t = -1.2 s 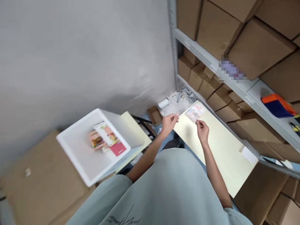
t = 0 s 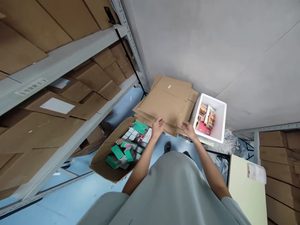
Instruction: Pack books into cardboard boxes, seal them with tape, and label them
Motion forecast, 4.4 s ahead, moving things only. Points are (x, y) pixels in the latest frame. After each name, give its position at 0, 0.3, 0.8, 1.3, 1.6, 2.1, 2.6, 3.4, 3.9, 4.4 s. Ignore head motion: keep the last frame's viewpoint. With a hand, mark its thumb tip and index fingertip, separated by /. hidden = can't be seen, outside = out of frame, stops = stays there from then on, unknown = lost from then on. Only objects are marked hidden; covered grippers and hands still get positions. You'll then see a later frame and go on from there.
brown cardboard box: (166, 103) (167, 102) (163, 101) (163, 101) (177, 102) (229, 134) (272, 214) outside outside outside

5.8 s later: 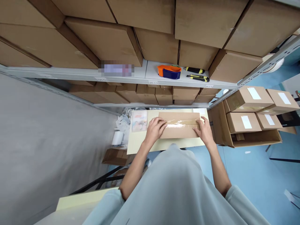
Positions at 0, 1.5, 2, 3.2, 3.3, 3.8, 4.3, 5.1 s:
orange and blue tape dispenser: (169, 72) (169, 72) (169, 72) (169, 72) (169, 72) (166, 74) (176, 94) (173, 113)
left hand: (166, 124)/(168, 122) (163, 124)/(160, 119) (162, 126)/(160, 122) (161, 105)/(161, 101) (162, 94)/(162, 89) (162, 83)/(164, 79) (167, 110)/(167, 109) (152, 128)/(149, 119)
right hand: (193, 127)/(195, 119) (195, 123)/(195, 121) (195, 124)/(195, 123) (189, 104)/(192, 102) (185, 93)/(186, 91) (170, 78)/(169, 72) (172, 107)/(173, 103) (163, 128)/(163, 122)

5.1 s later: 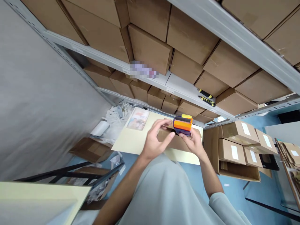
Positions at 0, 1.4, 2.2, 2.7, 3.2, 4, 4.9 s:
orange and blue tape dispenser: (183, 124) (197, 141) (190, 136) (189, 138) (188, 137) (199, 142) hidden
left hand: (172, 131)/(172, 123) (152, 127)/(151, 130) (156, 125)/(154, 128) (154, 127)/(152, 131) (160, 131)/(157, 131) (163, 130)/(160, 129) (165, 130)/(160, 130)
right hand: (179, 134)/(178, 129) (194, 143)/(201, 144) (188, 137)/(195, 139) (188, 139)/(190, 140) (187, 139)/(194, 141) (197, 143)/(205, 147) unknown

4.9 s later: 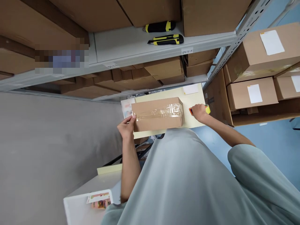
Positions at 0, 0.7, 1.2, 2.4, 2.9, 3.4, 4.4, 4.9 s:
brown cardboard box: (157, 114) (143, 117) (134, 124) (151, 114) (156, 112) (154, 111) (160, 108) (157, 104)
orange and blue tape dispenser: hidden (187, 95) (99, 38) (107, 38) stops
left hand: (135, 115)/(133, 116) (159, 109)/(163, 102) (104, 75)/(90, 51) (149, 113)/(128, 105) (137, 113)/(140, 111) (125, 114)/(126, 105) (131, 114)/(137, 114) (111, 115)/(127, 110)

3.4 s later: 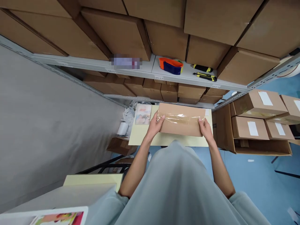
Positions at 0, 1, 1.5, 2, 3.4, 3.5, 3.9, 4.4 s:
brown cardboard box: (181, 120) (176, 120) (178, 116) (177, 120) (195, 124) stops
book in translucent sleeve: (143, 114) (143, 114) (143, 114) (143, 114) (145, 115) (146, 114) (145, 116) (152, 113)
left hand: (164, 115)/(163, 109) (155, 118)/(157, 120) (147, 114)/(154, 114) (156, 121)/(157, 119) (133, 121)/(134, 118) (136, 120)/(136, 116) (135, 118)/(136, 117) (125, 112)/(134, 111)
right hand: (199, 118)/(198, 115) (192, 124)/(195, 121) (202, 121)/(197, 119) (201, 124)/(196, 123) (143, 116)/(146, 116) (144, 115)/(146, 116) (138, 117)/(140, 117) (139, 117)/(145, 115)

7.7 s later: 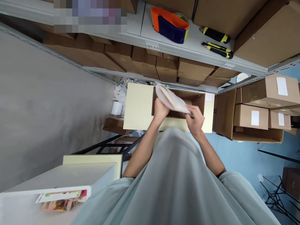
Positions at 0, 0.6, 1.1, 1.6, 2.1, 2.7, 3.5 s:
brown cardboard box: (187, 103) (187, 103) (177, 105) (177, 106) stops
book in translucent sleeve: (172, 100) (182, 96) (176, 102) (174, 110) (176, 110) stops
right hand: (187, 110)/(184, 108) (188, 100)/(189, 99) (186, 101)/(183, 100) (179, 111)/(178, 106) (187, 110)/(186, 107) (198, 121)/(197, 117) (186, 116)/(190, 112)

